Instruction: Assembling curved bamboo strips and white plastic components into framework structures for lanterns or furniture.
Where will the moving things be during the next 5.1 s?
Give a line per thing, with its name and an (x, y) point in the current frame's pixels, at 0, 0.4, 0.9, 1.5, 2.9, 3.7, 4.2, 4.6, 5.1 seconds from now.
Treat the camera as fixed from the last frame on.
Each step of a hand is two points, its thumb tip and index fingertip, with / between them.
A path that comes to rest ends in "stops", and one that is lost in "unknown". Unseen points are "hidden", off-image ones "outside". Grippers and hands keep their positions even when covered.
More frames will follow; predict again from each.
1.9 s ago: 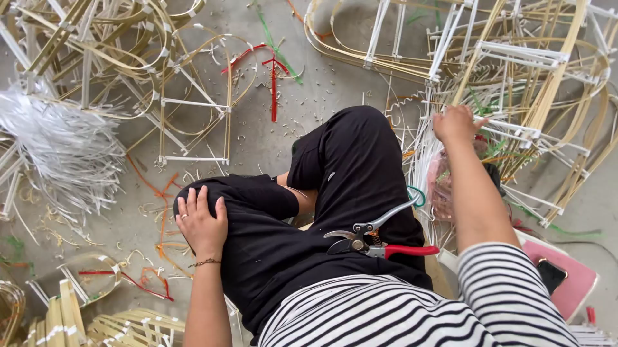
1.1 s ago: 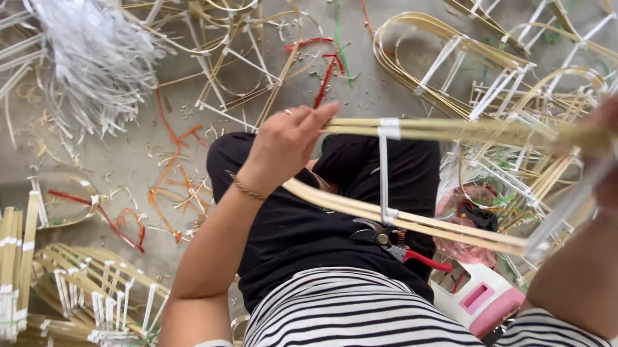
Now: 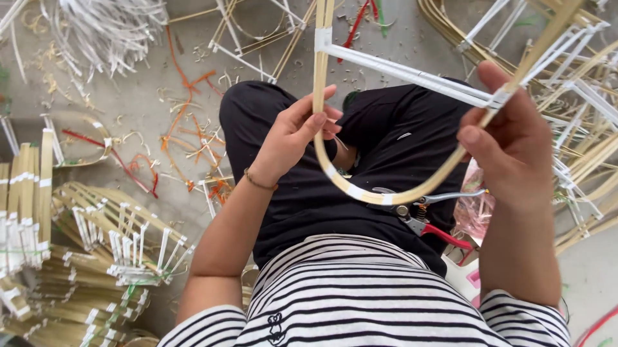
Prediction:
U-shaped bamboo frame bundle with white crossbars: (415, 77) (410, 90) (381, 92) (374, 127) (394, 92) hidden hidden hidden hidden
U-shaped bamboo frame bundle with white crossbars: hidden hidden hidden hidden hidden (572, 134) outside (483, 87) (377, 57)
left hand: (322, 113)/(331, 87) (324, 119)/(343, 99) (289, 102)/(301, 68) (310, 151)/(314, 99) (295, 149)/(306, 133) (258, 103)/(250, 85) (316, 90)/(302, 49) (357, 85)/(371, 47) (310, 71)/(319, 47)
right hand: (467, 129)/(485, 78) (438, 165)/(475, 88) (429, 147)/(427, 99) (472, 97)/(458, 58) (532, 98)/(525, 60) (490, 147)/(494, 143) outside unknown

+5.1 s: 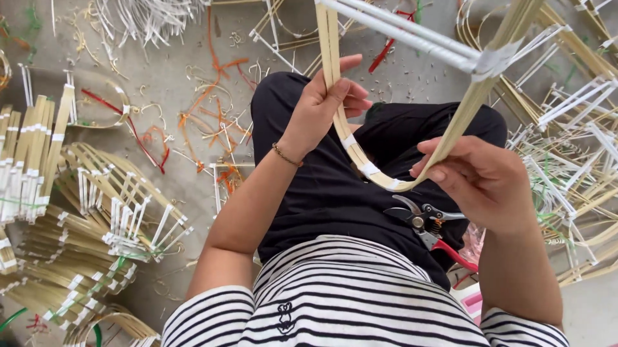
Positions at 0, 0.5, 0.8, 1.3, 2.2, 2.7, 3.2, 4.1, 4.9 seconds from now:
U-shaped bamboo frame bundle with white crossbars: (410, 77) (426, 101) (484, 104) (496, 113) (438, 95) (421, 115) (410, 136) (366, 87) (410, 160)
dark gray glove with red cuff: hidden hidden hidden hidden hidden hidden hidden (495, 209) (410, 146)
left hand: (345, 79)/(357, 57) (343, 79)/(351, 49) (388, 149)/(396, 104) (400, 162)/(407, 129) (351, 134)/(361, 124) (349, 123)/(353, 88) (342, 125)/(357, 101) (387, 125)/(391, 130) (404, 152)/(410, 157)
right hand: (434, 172)/(427, 145) (436, 182)/(443, 146) (482, 132)/(480, 111) (474, 136)/(472, 112) (526, 102)/(500, 82) (505, 125)/(483, 105) (468, 185)/(468, 155) (495, 218)/(502, 216) (449, 143)/(468, 111)

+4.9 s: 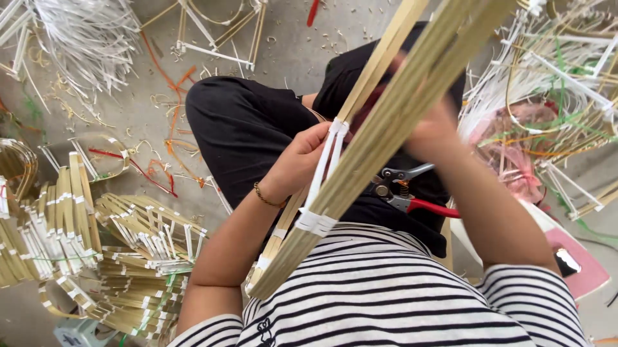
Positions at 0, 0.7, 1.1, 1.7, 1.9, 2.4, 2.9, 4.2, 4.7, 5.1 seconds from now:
U-shaped bamboo frame bundle with white crossbars: (357, 140) (326, 130) (336, 113) (397, 7) (389, 9) (236, 29) (369, 46) (295, 107) (242, 107) (226, 84)
dark gray glove with red cuff: (372, 108) (304, 117) (324, 49) (304, 88) (323, 50) (362, 98) (305, 118) (342, 14) (472, 44) (524, 144)
left hand: (338, 141)/(350, 141) (312, 133)/(323, 138) (292, 138)/(307, 130) (298, 135)/(309, 109) (299, 141)/(309, 112) (213, 106)/(186, 81) (310, 137)/(324, 117) (297, 143)/(310, 144) (282, 134)/(293, 143) (247, 98)/(250, 91)
right hand: (389, 109)/(405, 56) (321, 45)/(324, 27) (325, 48)/(325, 38) (310, 77)/(316, 49) (313, 73)/(327, 31) (363, 71)/(326, 69) (311, 106)/(310, 89) (325, 23)/(321, 16) (461, 25)/(465, 11) (494, 99)/(515, 72)

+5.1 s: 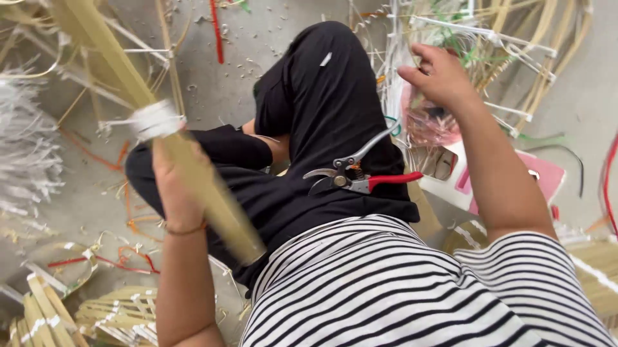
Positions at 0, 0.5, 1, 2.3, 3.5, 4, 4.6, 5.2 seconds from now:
U-shaped bamboo frame bundle with white crossbars: (159, 130) (272, 84) (251, 119) (302, 222) (312, 237) (317, 236) (307, 227) (264, 200)
pruning shears with red and silver handles: (351, 177) (351, 177) (351, 177) (409, 160) (357, 153) (359, 153) (353, 140) (367, 162)
left hand: (184, 138)/(185, 131) (212, 153)/(195, 125) (169, 146)/(158, 113) (288, 94)/(298, 67) (306, 143)/(315, 133) (309, 140)/(320, 132) (302, 136)/(311, 128) (226, 209)/(191, 180)
right hand: (401, 75)/(411, 50) (327, 40)/(308, 24) (304, 115)/(280, 87) (432, 177)/(417, 146) (380, 189)/(352, 136) (385, 188)/(353, 134) (368, 162)/(349, 131) (398, 182)/(387, 137)

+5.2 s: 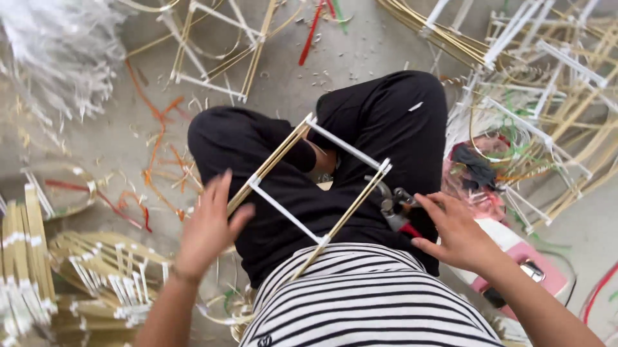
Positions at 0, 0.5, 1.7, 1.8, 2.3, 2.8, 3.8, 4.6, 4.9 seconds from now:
U-shaped bamboo frame bundle with white crossbars: (290, 212) (205, 47) hidden hidden hidden hidden hidden hidden hidden
U-shaped bamboo frame bundle with white crossbars: hidden hidden (401, 117) (384, 134) (338, 109) (310, 130) (369, 116) (316, 171) (301, 172)
left hand: (251, 209)/(229, 171) (155, 99)/(158, 99) (244, 93)/(243, 74) (284, 121)/(285, 92) (279, 127)/(277, 107) (268, 131)/(273, 110) (287, 208)/(272, 173) (225, 141)/(214, 101) (204, 129)/(212, 109)
right hand: (418, 238)/(421, 193) (456, 134)/(456, 120) (482, 97)/(518, 102) (463, 116)/(502, 121) (387, 130)/(381, 101) (347, 186)/(348, 131) (398, 140)/(389, 90) (404, 177)/(391, 140) (383, 182)/(376, 146)

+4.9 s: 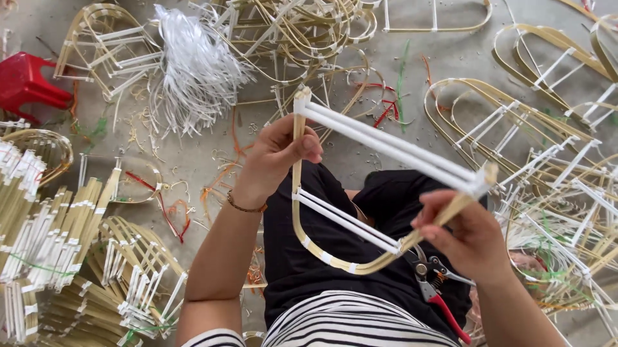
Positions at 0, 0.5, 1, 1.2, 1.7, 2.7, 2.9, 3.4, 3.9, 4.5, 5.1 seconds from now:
U-shaped bamboo frame bundle with white crossbars: (367, 198) (361, 89) hidden hidden hidden hidden hidden hidden hidden hidden hidden
U-shaped bamboo frame bundle with white crossbars: (502, 125) (502, 125) (502, 125) (502, 125) (467, 127) (475, 186) (448, 178) (394, 170) (377, 168) (397, 187) (395, 189)
left hand: (315, 143)/(320, 134) (300, 110)/(308, 111) (306, 165)/(301, 146) (307, 183)/(299, 161) (311, 147)/(313, 146) (348, 212)/(347, 215) (337, 206)/(340, 212) (327, 171)/(329, 156) (305, 120)/(316, 101) (344, 164)/(346, 147) (326, 144)/(351, 146)
right hand: (429, 227)/(429, 198) (497, 182)/(501, 164) (500, 189)/(507, 183) (468, 183)/(471, 179) (519, 177)/(530, 176) (477, 164)/(466, 150) (477, 169)/(464, 160) (445, 179)/(446, 175) (409, 207)/(411, 193) (439, 180)/(424, 169) (440, 178)/(425, 170)

